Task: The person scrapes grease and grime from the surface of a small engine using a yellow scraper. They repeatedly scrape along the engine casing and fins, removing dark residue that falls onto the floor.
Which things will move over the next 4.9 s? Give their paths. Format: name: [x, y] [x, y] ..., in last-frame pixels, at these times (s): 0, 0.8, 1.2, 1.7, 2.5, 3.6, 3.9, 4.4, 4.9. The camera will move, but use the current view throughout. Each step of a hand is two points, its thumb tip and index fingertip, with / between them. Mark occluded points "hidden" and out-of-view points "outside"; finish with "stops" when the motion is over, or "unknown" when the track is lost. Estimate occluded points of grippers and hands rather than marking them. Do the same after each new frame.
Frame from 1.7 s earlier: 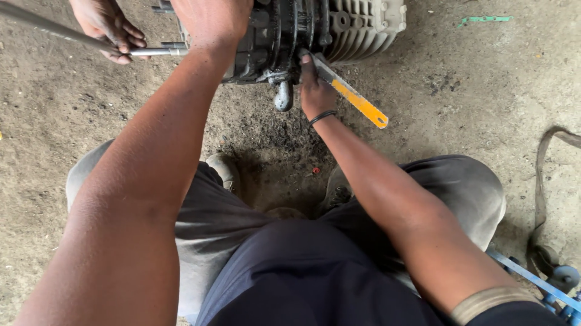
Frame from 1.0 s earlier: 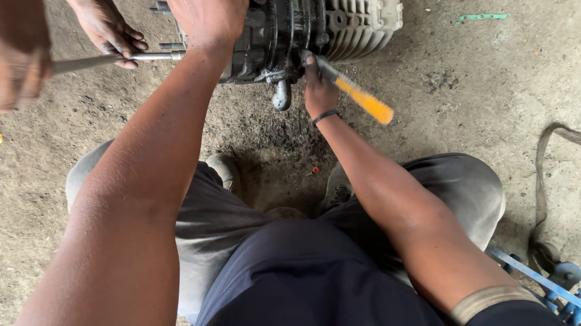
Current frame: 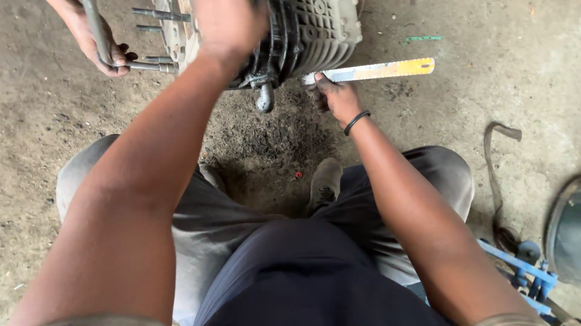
yellow hacksaw-blade scraper: [368, 72] [323, 103] [331, 117] [343, 95] hidden hidden [261, 94] [246, 94] [246, 112]
left hand: outside [313, 122]/[328, 102] [306, 116]/[319, 106] [300, 99]/[297, 79] [308, 132]/[305, 126] [261, 124]/[254, 112] [247, 114]/[239, 107] [230, 104]/[230, 95] [232, 98]/[235, 99]
right hand: [320, 77]/[315, 87] [334, 80]/[321, 94] [339, 85]/[338, 91] [350, 79]/[347, 76] [320, 65]/[332, 40] [268, 107]/[263, 96] [259, 99]/[255, 89] [248, 99]/[243, 88] [240, 114]/[246, 114]

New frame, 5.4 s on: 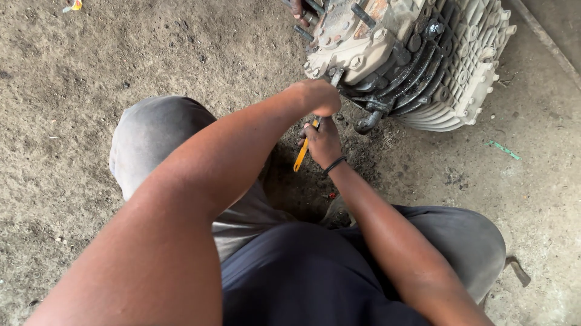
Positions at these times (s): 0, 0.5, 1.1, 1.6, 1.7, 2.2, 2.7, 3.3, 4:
yellow hacksaw-blade scraper: [318, 120] [322, 109] [321, 117] [313, 140] [315, 134] [368, 108] [474, 137] [448, 149] [439, 130]
left hand: [332, 105]/[326, 106] [324, 96]/[316, 101] [321, 97]/[316, 102] [315, 111]/[306, 110] [323, 106]/[314, 106] [396, 94]/[372, 96] [416, 77]/[406, 80] outside outside
right hand: [306, 124]/[311, 112] [314, 124]/[314, 124] [317, 131]/[317, 134] [308, 139]/[309, 142] [311, 134]/[314, 137] [354, 121]/[353, 119] [472, 141]/[477, 139] [449, 156]/[448, 140] [437, 136]/[433, 134]

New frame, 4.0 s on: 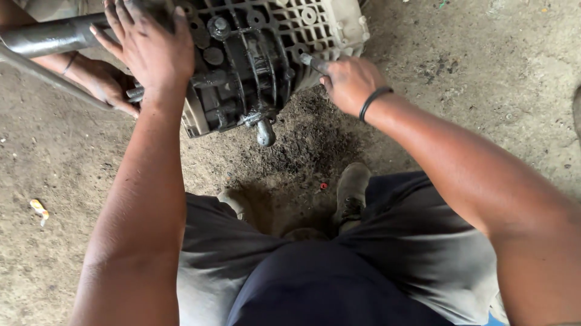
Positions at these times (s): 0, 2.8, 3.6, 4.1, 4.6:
yellow hacksaw-blade scraper: [325, 69] [319, 43] [316, 45] [315, 47] hidden
right hand: [326, 77]/[327, 75] [321, 38]/[331, 42] [318, 36]/[330, 48] [312, 40]/[321, 52] unknown

